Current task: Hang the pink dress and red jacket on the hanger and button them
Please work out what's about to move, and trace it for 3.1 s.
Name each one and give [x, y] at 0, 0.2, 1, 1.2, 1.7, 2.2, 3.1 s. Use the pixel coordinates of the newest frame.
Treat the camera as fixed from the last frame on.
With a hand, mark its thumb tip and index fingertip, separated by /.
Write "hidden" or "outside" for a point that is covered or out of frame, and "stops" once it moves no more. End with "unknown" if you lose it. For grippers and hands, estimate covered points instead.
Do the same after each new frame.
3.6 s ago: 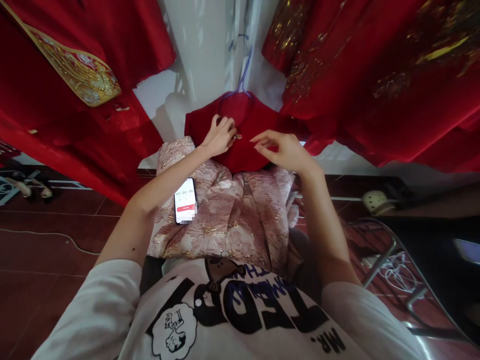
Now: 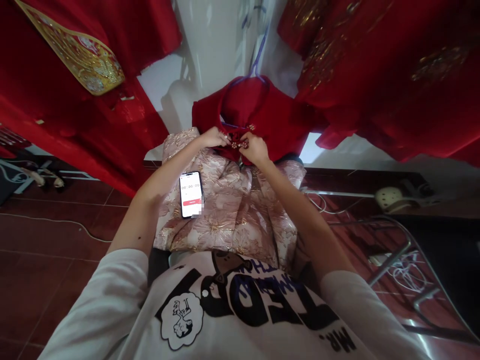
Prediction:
red jacket with floral clasps: [249, 120] [248, 120] [249, 120] [249, 119] [249, 121] [248, 120] [249, 108]
left hand: [225, 146]/[228, 144] [226, 149]/[232, 147] [236, 151]/[238, 149] [235, 150]/[239, 150] [228, 152]/[223, 152] [241, 133]/[229, 121] [199, 113]/[200, 102]
right hand: [242, 149]/[239, 141] [243, 151]/[240, 143] [242, 155]/[241, 143] [244, 154]/[243, 143] [261, 163]/[256, 159] [235, 117]/[247, 111] [285, 113]/[289, 104]

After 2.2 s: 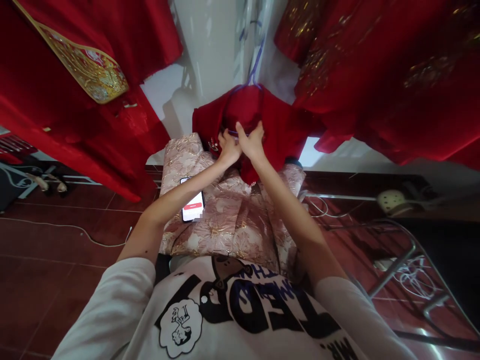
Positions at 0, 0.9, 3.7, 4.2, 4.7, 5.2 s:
red jacket with floral clasps: [247, 125] [250, 112] [247, 133] stops
pink brocade dress: [231, 212] [233, 199] stops
left hand: [241, 138]/[229, 126] [200, 119]/[201, 108] [187, 152]/[182, 151] [200, 128]/[202, 118] [190, 142]/[191, 142] [212, 154]/[215, 155]
right hand: [235, 123]/[246, 116] [284, 118]/[288, 109] [296, 124]/[290, 138] [303, 127]/[298, 139] [292, 167]/[297, 168] [291, 160]/[290, 159]

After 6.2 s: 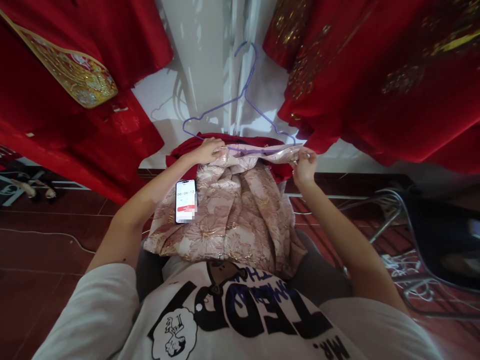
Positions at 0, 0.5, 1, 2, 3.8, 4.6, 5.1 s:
red jacket with floral clasps: [234, 140] [234, 140] [234, 140] [234, 140] [234, 140] [183, 147] [187, 152]
purple wire hanger: [243, 94] [243, 95] [254, 51] [253, 38] stops
left hand: [222, 152]/[221, 153] [222, 153]/[222, 154] [218, 127]/[217, 128] [228, 141]/[230, 141] [196, 74]/[200, 92] [187, 119]/[188, 124] [187, 134]/[177, 128]
right hand: [300, 146]/[302, 152] [271, 123]/[271, 123] [277, 99]/[274, 106] [286, 88]/[287, 93] [300, 87]/[290, 94] stops

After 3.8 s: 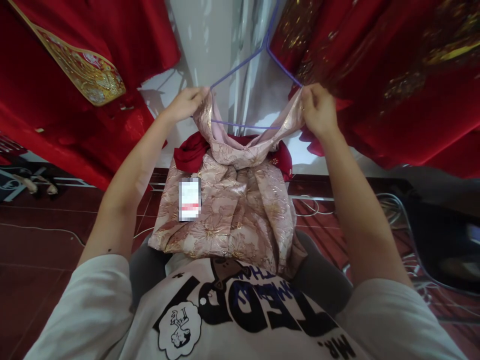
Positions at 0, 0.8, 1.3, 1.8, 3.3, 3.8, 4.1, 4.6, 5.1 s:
red jacket with floral clasps: [191, 155] [190, 145] [192, 151] [185, 99] [219, 113] [244, 103] stops
pink brocade dress: [231, 192] [230, 192] [233, 193] [232, 193] [232, 210] stops
left hand: [205, 75]/[207, 93] [193, 118]/[194, 124] [193, 133]/[182, 127] [194, 42]/[190, 42] [219, 104]/[216, 107] [224, 105]/[215, 104] [224, 106]/[215, 105] [225, 107]/[217, 107] [223, 101]/[216, 107]

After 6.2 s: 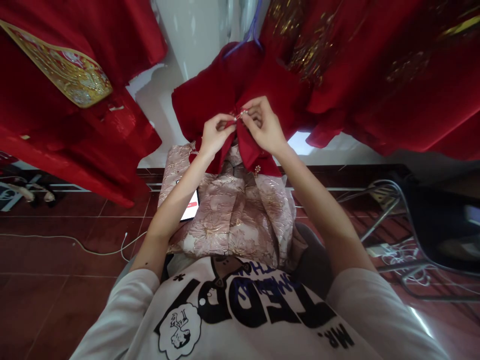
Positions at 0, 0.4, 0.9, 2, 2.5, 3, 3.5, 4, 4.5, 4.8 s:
left hand: [237, 124]/[235, 120] [240, 129]/[238, 122] [237, 125]/[236, 120] [202, 147]/[208, 141] [207, 151]/[215, 139] [208, 146]/[213, 138] [210, 143]/[213, 137] [208, 143]/[212, 139] [209, 143]/[211, 139] [205, 159]/[204, 153]
right hand: [236, 114]/[239, 108] [237, 114]/[240, 110] [234, 119]/[242, 109] [262, 137]/[273, 122] [215, 152]/[219, 138] [212, 148]/[214, 133] [216, 140]/[215, 130] [217, 140]/[212, 135] [216, 138]/[214, 133] [238, 142]/[236, 146]

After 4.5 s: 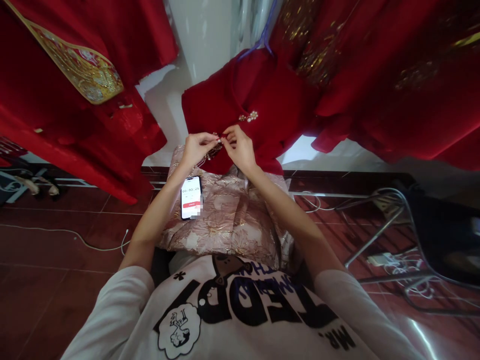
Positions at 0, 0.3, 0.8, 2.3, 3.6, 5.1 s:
left hand: [216, 144]/[218, 140] [211, 159]/[210, 153] [209, 165]/[210, 160] [212, 170]/[215, 160] [223, 169]/[224, 169] [220, 172]/[221, 167]
right hand: [224, 139]/[222, 133] [244, 144]/[243, 147] [244, 167]/[244, 160] [253, 169]/[254, 165] [226, 164]/[226, 160] [236, 160]/[234, 157]

